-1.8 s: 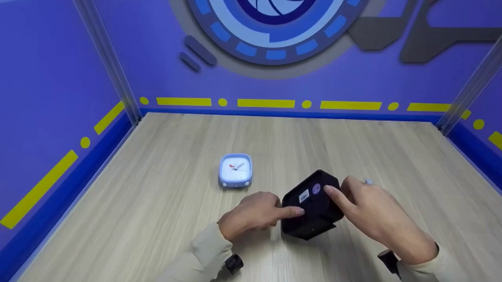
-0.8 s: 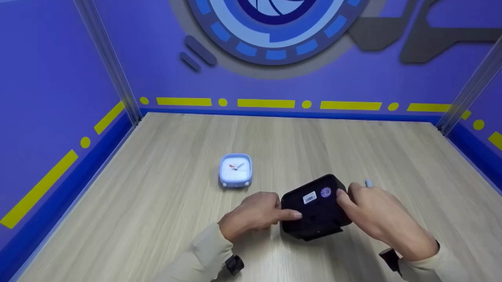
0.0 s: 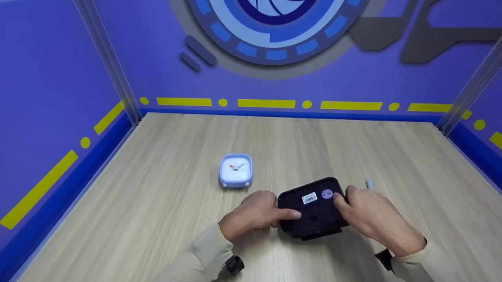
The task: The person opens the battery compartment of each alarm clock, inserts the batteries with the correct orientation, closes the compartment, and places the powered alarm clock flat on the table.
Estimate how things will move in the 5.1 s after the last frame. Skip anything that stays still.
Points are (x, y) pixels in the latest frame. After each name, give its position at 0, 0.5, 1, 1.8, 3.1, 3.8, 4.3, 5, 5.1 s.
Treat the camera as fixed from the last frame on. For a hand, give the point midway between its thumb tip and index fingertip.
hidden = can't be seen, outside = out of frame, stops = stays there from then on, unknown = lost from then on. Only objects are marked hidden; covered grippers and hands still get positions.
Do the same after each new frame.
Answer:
right hand: (343, 202) (347, 208) (345, 209) (343, 212) (340, 219) (340, 219) (342, 215) (344, 212) (344, 211)

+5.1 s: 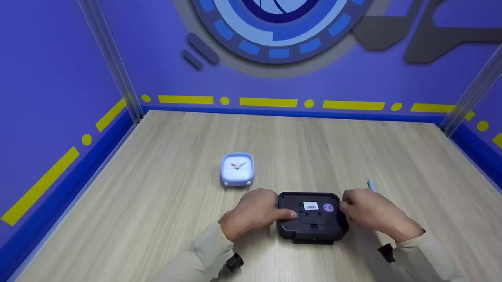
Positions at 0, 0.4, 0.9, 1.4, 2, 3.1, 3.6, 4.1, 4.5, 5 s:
right hand: (346, 211) (346, 208) (347, 204) (329, 207) (311, 222) (307, 220) stops

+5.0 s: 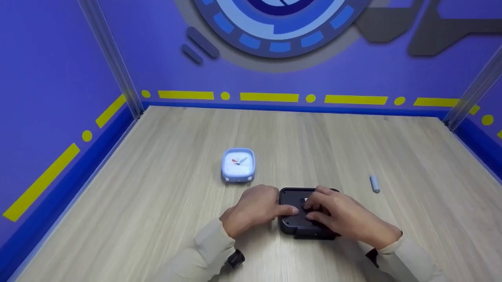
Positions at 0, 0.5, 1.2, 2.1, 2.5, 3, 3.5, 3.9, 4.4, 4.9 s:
right hand: (309, 216) (310, 216) (312, 217) (313, 216) (313, 215) (314, 213) (313, 218) (316, 224) (321, 223) (323, 220)

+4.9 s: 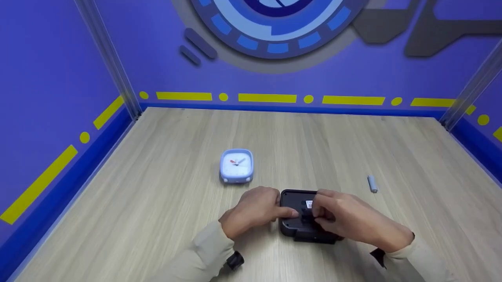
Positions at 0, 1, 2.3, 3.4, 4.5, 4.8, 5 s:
black battery cover: (312, 215) (326, 210) (331, 207) (343, 201) (353, 208) (353, 212) (353, 216)
right hand: (321, 220) (335, 210) (338, 209) (357, 204) (364, 212) (365, 214) (362, 217)

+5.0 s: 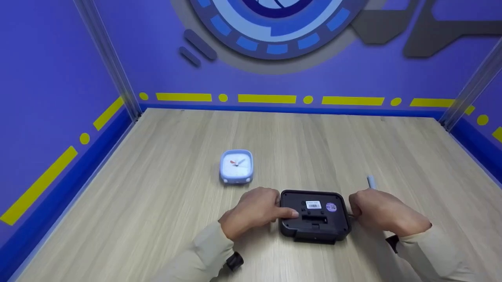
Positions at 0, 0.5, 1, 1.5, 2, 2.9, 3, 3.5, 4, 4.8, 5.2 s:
right hand: (361, 218) (363, 221) (368, 218) (373, 218) (380, 217) (384, 217) (386, 217) (387, 211) (378, 188) (377, 189) (378, 193)

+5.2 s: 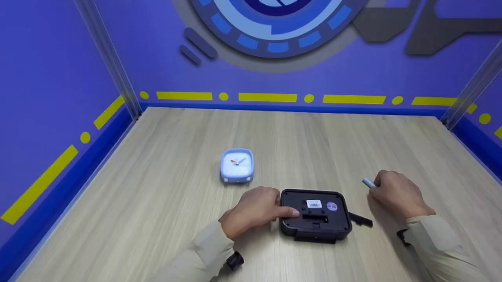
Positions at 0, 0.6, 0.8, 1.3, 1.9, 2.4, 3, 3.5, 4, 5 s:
light blue battery: (369, 183) (370, 184) (369, 184) (367, 184) (361, 183) (358, 184) (356, 186) (348, 192) (340, 198) (332, 208)
right hand: (379, 192) (379, 194) (379, 194) (375, 192) (368, 192) (366, 193) (364, 194) (354, 198) (347, 203) (342, 212)

